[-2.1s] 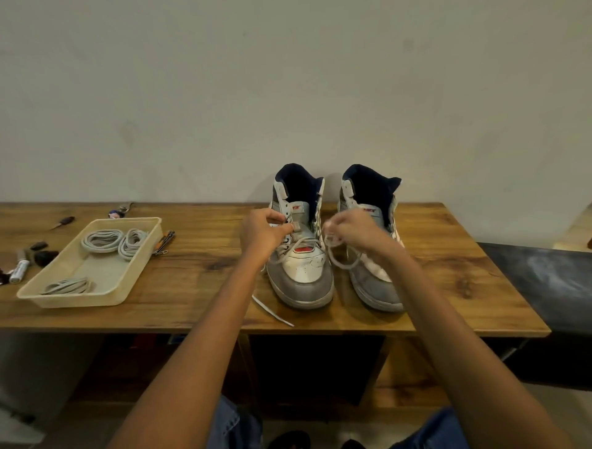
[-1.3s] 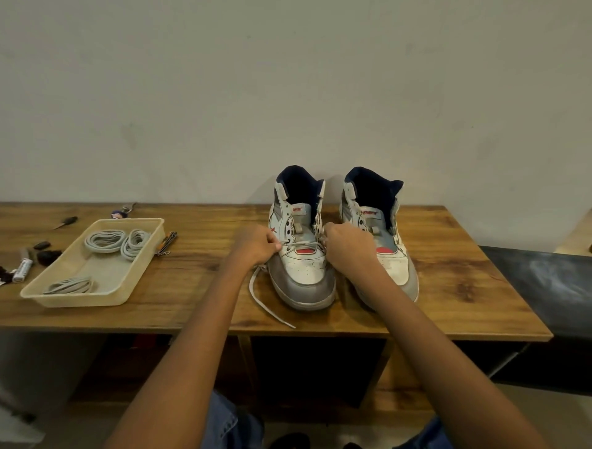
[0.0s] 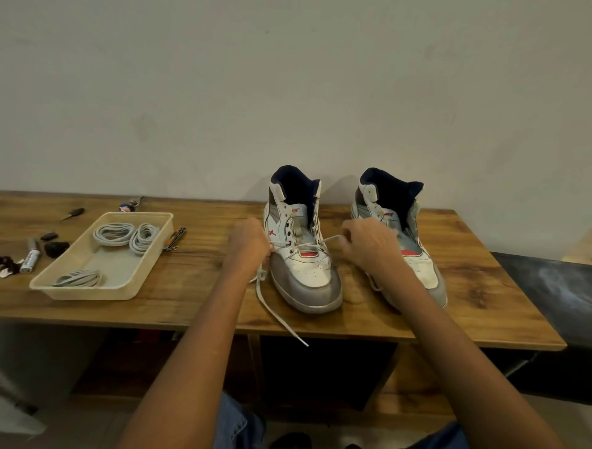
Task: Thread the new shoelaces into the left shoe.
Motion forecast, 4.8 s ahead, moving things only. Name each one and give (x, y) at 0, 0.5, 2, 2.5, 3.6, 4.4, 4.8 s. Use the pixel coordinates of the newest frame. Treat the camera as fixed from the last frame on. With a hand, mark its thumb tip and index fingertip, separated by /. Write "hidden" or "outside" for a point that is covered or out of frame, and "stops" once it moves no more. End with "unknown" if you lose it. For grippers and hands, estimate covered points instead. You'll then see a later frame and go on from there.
white and grey high-top sneaker: (302, 244) (305, 244) (309, 253) (308, 254) (314, 252) stops
white shoelace: (310, 246) (327, 244) (296, 242) (296, 243) (303, 248) (298, 243) (311, 246)
left hand: (272, 245)/(266, 244) (303, 233)/(289, 232) (292, 238)/(293, 239) (291, 239)/(293, 239) (300, 237)/(302, 238) (247, 188)/(248, 198) (291, 212)/(297, 216)
right hand: (340, 231)/(346, 238) (347, 232)/(335, 224) (299, 241)/(298, 237) (296, 242)/(299, 236) (312, 238)/(305, 224) (334, 224)/(331, 223) (334, 224)/(331, 222)

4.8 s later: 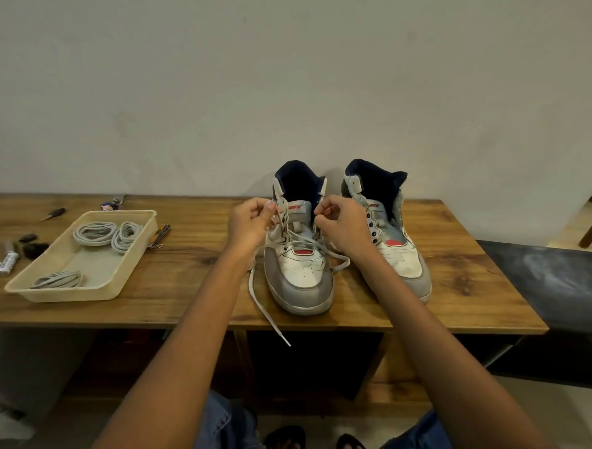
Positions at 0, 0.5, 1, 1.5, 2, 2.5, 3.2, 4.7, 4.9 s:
white shoelace: (296, 239) (297, 237) (283, 238) (291, 238) (279, 238) (289, 239) (270, 237) (280, 235) (281, 236)
left hand: (274, 205)/(281, 209) (289, 232)/(273, 233) (219, 171)/(214, 168) (285, 222)/(282, 226) (241, 219)/(222, 198) (280, 224)/(281, 222) (269, 182)/(271, 183) (224, 209)/(238, 212) (220, 222)/(222, 224)
right hand: (319, 216)/(315, 215) (318, 215)/(315, 214) (320, 215)/(317, 214) (319, 215)/(316, 213) (320, 214)/(316, 215) (322, 215)/(320, 211) (301, 190)/(309, 188) (314, 242)/(308, 246) (298, 242)/(293, 252)

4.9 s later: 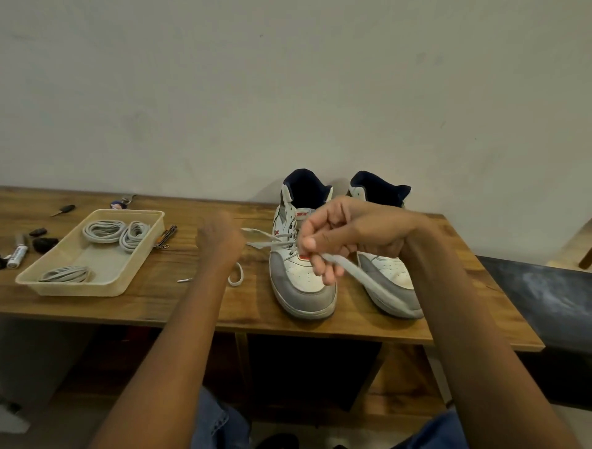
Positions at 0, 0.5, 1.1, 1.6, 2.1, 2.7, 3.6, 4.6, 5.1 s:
white shoelace: (287, 243) (304, 242) (304, 245) (292, 243) (250, 261) (252, 261) (251, 261) (308, 242) (308, 243)
left hand: (227, 226)/(228, 228) (310, 200)/(308, 228) (315, 229)/(324, 227) (294, 216)/(299, 209) (311, 228)/(312, 227) (316, 230)/(314, 228) (319, 225)/(320, 226) (298, 220)/(286, 214) (291, 216)/(286, 215)
right hand: (305, 249)/(299, 258) (310, 227)/(305, 230) (315, 218)/(317, 223) (321, 215)/(327, 227) (325, 232)/(321, 236) (325, 232)/(321, 235) (323, 238)/(321, 239) (321, 228)/(326, 246) (325, 229)/(343, 227)

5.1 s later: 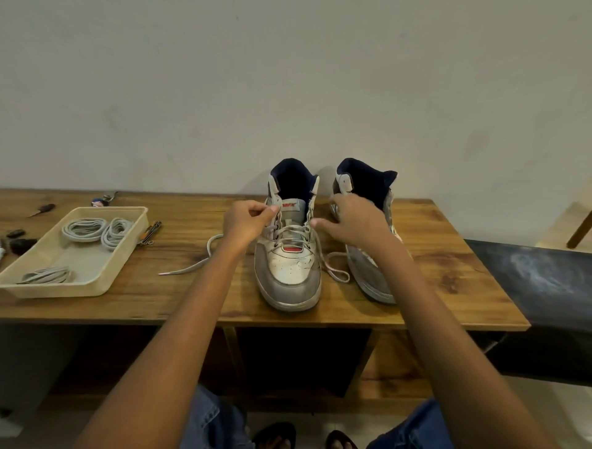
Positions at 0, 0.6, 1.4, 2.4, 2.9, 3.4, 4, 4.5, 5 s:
white shoelace: (295, 233) (300, 231) (300, 234) (284, 235) (283, 236) (283, 236) (286, 238) (292, 232) (295, 234)
left hand: (277, 206)/(272, 206) (274, 224)/(272, 226) (275, 224)/(269, 228) (278, 221)/(276, 223) (276, 223)/(274, 223) (275, 223)/(275, 223) (279, 213)/(278, 214) (188, 186)/(205, 185) (270, 206)/(280, 213)
right hand: (311, 218)/(330, 215) (352, 191)/(348, 199) (321, 223)/(323, 227) (297, 218)/(288, 209) (291, 221)/(284, 209) (294, 218)/(285, 209) (292, 219)/(283, 207) (316, 205)/(315, 205) (315, 207)/(316, 206)

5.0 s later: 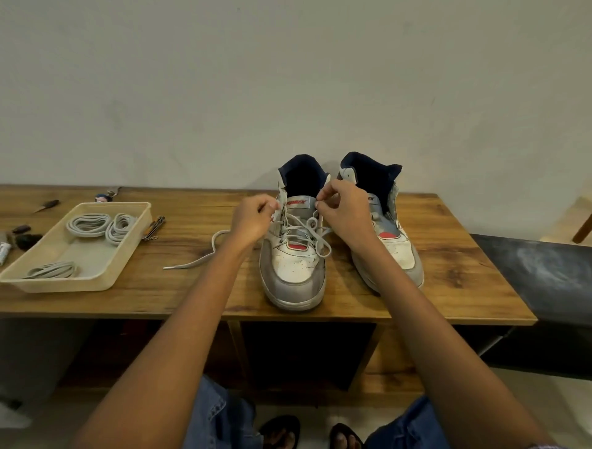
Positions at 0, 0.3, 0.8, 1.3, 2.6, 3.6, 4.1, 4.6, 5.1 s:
white shoelace: (298, 229) (280, 222) (295, 228) (284, 225) (286, 228) (287, 229) (292, 229) (272, 218) (279, 216)
left hand: (273, 201)/(283, 207) (190, 179)/(178, 174) (280, 215)/(278, 217) (223, 199)/(228, 191) (274, 214)/(276, 210) (280, 211)/(281, 205) (268, 203)/(269, 190) (239, 154)/(248, 152) (226, 204)/(239, 182)
right hand: (318, 201)/(319, 200) (320, 199)/(320, 199) (319, 200)/(319, 200) (319, 200)/(320, 200) (297, 212)/(297, 211) (294, 210)/(295, 211) (309, 189)/(303, 189) (314, 172)/(308, 172) (313, 161)/(310, 152)

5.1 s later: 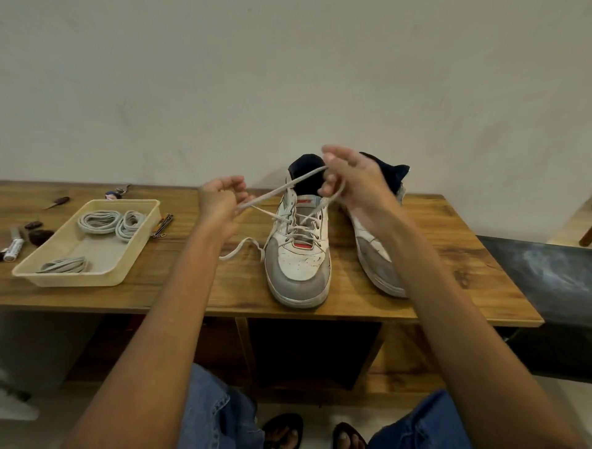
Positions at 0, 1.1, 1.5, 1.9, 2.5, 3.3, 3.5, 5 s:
white shoelace: (287, 215) (286, 225) (301, 233) (306, 228) (311, 230) (303, 227) stops
left hand: (235, 202)/(248, 181) (241, 124)/(243, 118) (311, 201)/(313, 196) (313, 208)/(315, 202) (313, 204)/(315, 201) (298, 175)/(282, 173) (300, 199)/(286, 193) (287, 222)/(285, 217)
right hand: (322, 160)/(319, 151) (323, 190)/(330, 202) (317, 209)/(317, 226) (325, 209)/(319, 212) (324, 209)/(319, 211) (332, 211)/(326, 215) (342, 202)/(338, 204) (323, 219)/(328, 221)

